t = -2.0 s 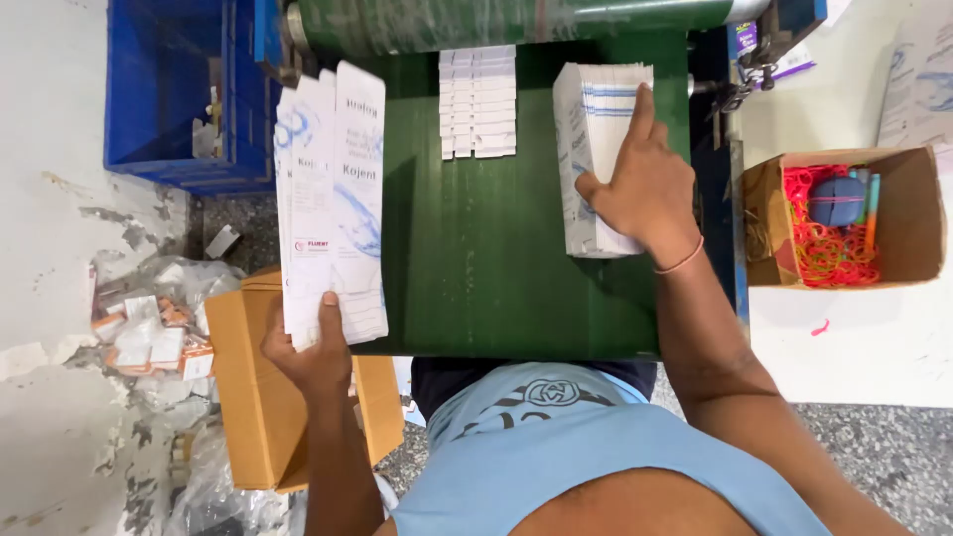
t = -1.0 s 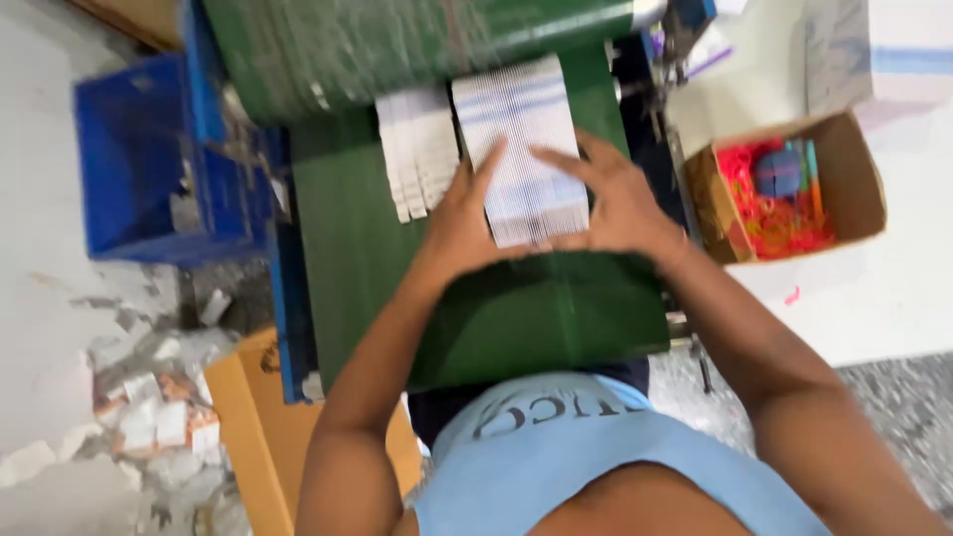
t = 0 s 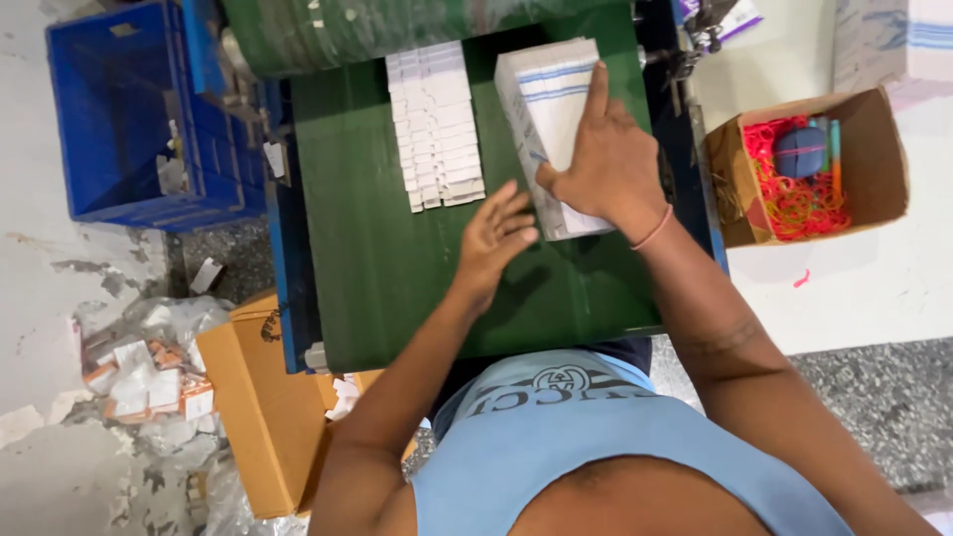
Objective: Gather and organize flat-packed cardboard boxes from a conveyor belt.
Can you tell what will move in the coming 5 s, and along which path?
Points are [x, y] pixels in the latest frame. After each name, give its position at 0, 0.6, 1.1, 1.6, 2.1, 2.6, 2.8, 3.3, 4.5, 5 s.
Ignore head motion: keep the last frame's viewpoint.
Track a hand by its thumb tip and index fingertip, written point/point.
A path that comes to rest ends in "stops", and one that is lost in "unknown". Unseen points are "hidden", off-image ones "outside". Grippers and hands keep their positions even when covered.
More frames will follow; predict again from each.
stack of flat white Kojent cartons: [554, 141] [557, 153] [564, 154] [568, 153] [570, 101] [565, 114] [576, 144] [620, 221] outside [950, 317]
small batch of flat white cartons: [436, 131] [436, 135] [365, 205] hidden hidden hidden hidden hidden hidden hidden
left hand: [538, 242]/[511, 185] [424, 184]/[434, 193] [370, 290]/[337, 267] [561, 258]/[528, 149] [561, 212]/[539, 100] [569, 230]/[525, 117] [571, 211]/[524, 131] [620, 259]/[603, 213] [799, 195]/[794, 190] [850, 179]/[869, 178]
right hand: [543, 173]/[613, 63] [547, 184]/[618, 75] [549, 186]/[624, 86] [573, 263]/[585, 152] [576, 187]/[603, 72] [538, 153]/[612, 34] [582, 173]/[638, 60] [644, 274]/[639, 194] outside [942, 354]/[926, 294]

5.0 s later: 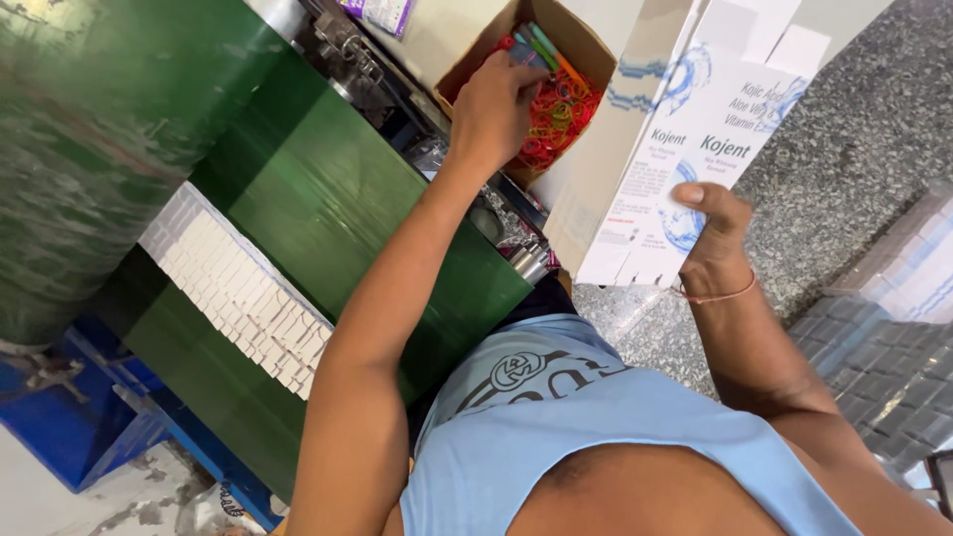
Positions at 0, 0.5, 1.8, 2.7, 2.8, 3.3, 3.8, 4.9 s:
stack of flat white Kojent cartons: [677, 149] [511, 229] hidden outside [70, 409] [781, 103] [700, 77] outside
red rubber band: hidden hidden hidden [344, 206] [387, 196] hidden hidden hidden
stack of flat white Kojent cartons: [238, 290] [238, 290] [238, 290] [238, 290] [238, 290] [238, 290] [238, 290] [259, 310]
left hand: [532, 85]/[544, 72] [484, 208]/[481, 199] [328, 293]/[306, 287] [350, 324]/[342, 346] [378, 333]/[362, 330] [474, 312]/[475, 300] [484, 322]/[482, 307] [233, 346]/[193, 335]
right hand: [687, 190]/[655, 136] [590, 240]/[542, 181] [442, 299]/[399, 236] [372, 209]/[341, 166] [399, 191]/[368, 156] [747, 86]/[890, 2] [669, 66]/outside [245, 369]/[174, 317]

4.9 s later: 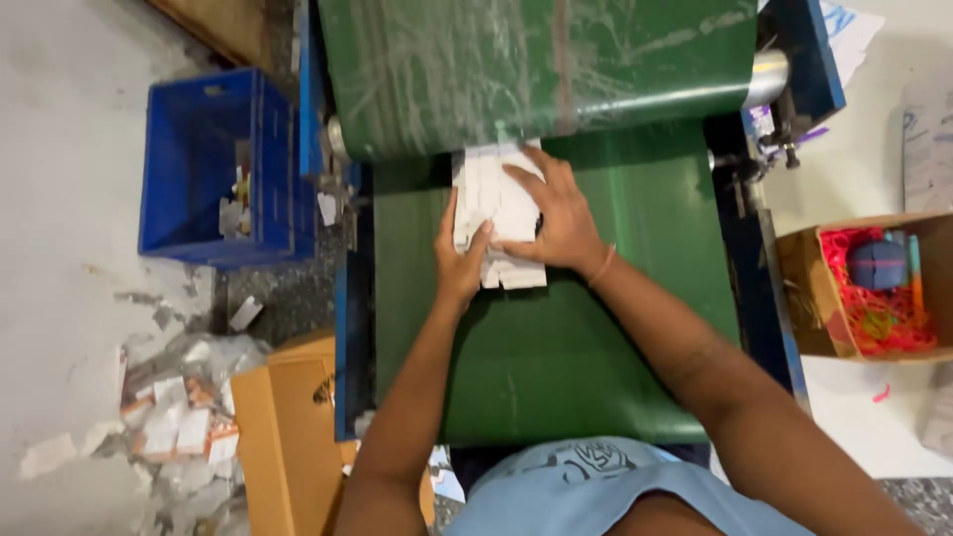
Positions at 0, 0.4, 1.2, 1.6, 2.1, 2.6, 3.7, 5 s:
stack of flat white Kojent cartons: [497, 213] [505, 228] [506, 222] [508, 220] [506, 215] [510, 212] [583, 192] [623, 192]
left hand: [488, 221]/[458, 186] [482, 242]/[459, 197] [496, 247]/[465, 200] [495, 252]/[465, 206] [494, 254]/[463, 209] [489, 250]/[466, 212] [576, 297]/[552, 183] [650, 304]/[601, 187]
right hand: [494, 245]/[507, 166] [500, 261]/[512, 178] [506, 265]/[517, 185] [508, 270]/[517, 188] [506, 273]/[513, 191] [517, 271]/[520, 193] [631, 303]/[647, 201] [622, 219]/[687, 121]

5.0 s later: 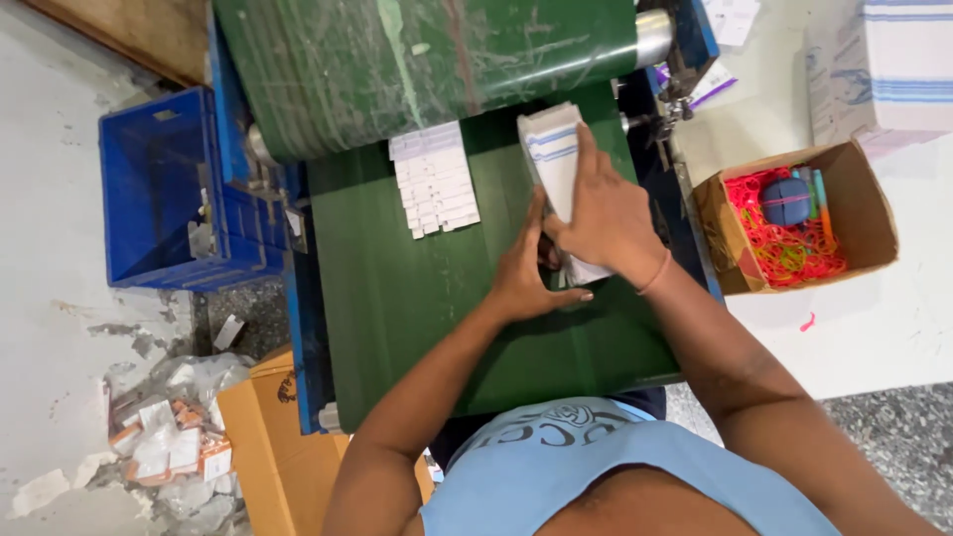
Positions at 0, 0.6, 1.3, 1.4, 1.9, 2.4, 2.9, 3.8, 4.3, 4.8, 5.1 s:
stack of flat white Kojent cartons: [563, 191] [567, 205] [560, 198] [559, 200] [559, 203] [556, 215] [554, 215] [555, 184] [552, 187] [558, 194] [559, 197]
small batch of flat white cartons: [433, 180] [433, 180] [440, 190] [437, 175] [438, 163] [358, 271] [503, 239] hidden hidden hidden hidden
small batch of flat white cartons: hidden hidden hidden hidden hidden [424, 159] [424, 159] [424, 159] [424, 159] [426, 151] [421, 199]
left hand: [587, 297]/[529, 191] [575, 303]/[542, 203] [416, 224]/[417, 222] [408, 176]/[411, 173] [414, 158]/[414, 152] [337, 320]/[322, 301] [560, 342]/[526, 248] [571, 279]/[539, 163] [546, 266]/[501, 193] [410, 167]/[418, 168] [403, 222]/[405, 213]
right hand: [546, 220]/[591, 122] [556, 231]/[600, 140] [549, 219]/[590, 126] [551, 223]/[590, 129] [549, 231]/[588, 137] [549, 240]/[589, 151] [563, 328]/[565, 216] [564, 274]/[563, 187] [546, 224]/[603, 123] [551, 222]/[612, 127] [554, 228]/[614, 132]

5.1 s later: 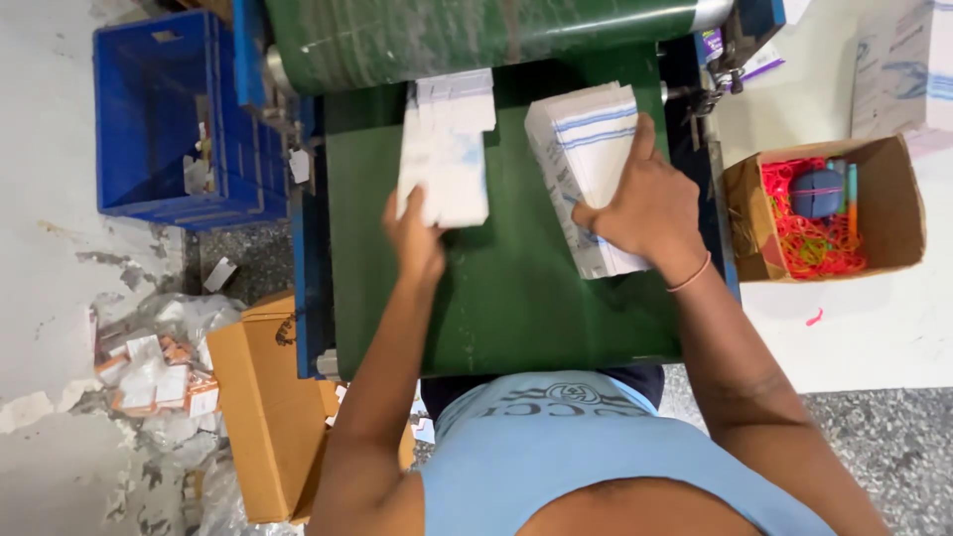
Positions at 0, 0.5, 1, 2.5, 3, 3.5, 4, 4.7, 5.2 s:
stack of flat white Kojent cartons: [588, 179] [583, 179] [608, 132] [622, 255] [896, 304] outside outside [778, 276] [908, 238]
small batch of flat white cartons: [444, 167] [549, 187] hidden hidden hidden hidden hidden hidden hidden
left hand: [418, 187]/[421, 178] [551, 288]/[541, 226] [582, 257]/[561, 141] [606, 285]/[597, 244] [809, 209]/[799, 204] [842, 229]/[832, 224] [861, 197]/[846, 197] [689, 64]/[727, 56] [778, 305]/[791, 240]
right hand: [579, 211]/[656, 113] [574, 230]/[641, 131] [595, 238]/[612, 139] [641, 287]/[642, 216] [876, 351]/[839, 283] outside [932, 366]/[905, 294] [777, 338]/[754, 251] [883, 257]/[823, 204]

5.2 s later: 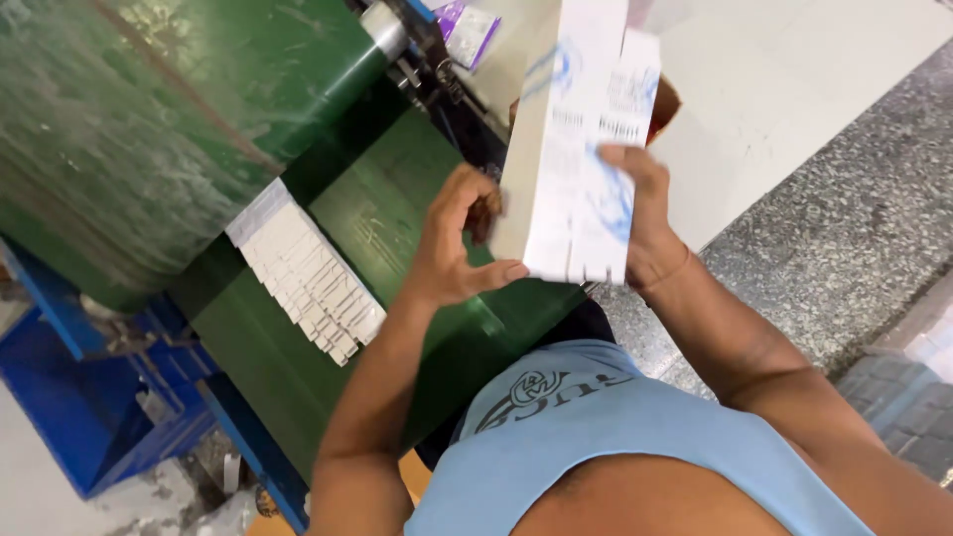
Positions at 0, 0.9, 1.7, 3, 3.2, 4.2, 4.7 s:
stack of flat white Kojent cartons: [581, 149] [813, 90] [533, 297] stops
stack of flat white Kojent cartons: [305, 272] [305, 272] [305, 272] [286, 297] [283, 294] [290, 299] [293, 302]
left hand: [536, 263]/[505, 210] [554, 259]/[557, 251] [491, 306]/[492, 292] [286, 291]/[262, 282] [284, 291]/[262, 282] [299, 309]/[277, 296] [301, 325]/[279, 296]
right hand: [598, 161]/[550, 139] [763, 117]/[867, 59] [512, 222]/[528, 174] [293, 290]/[275, 245] [292, 289]/[275, 243] [304, 302]/[289, 256] [313, 305]/[298, 260]

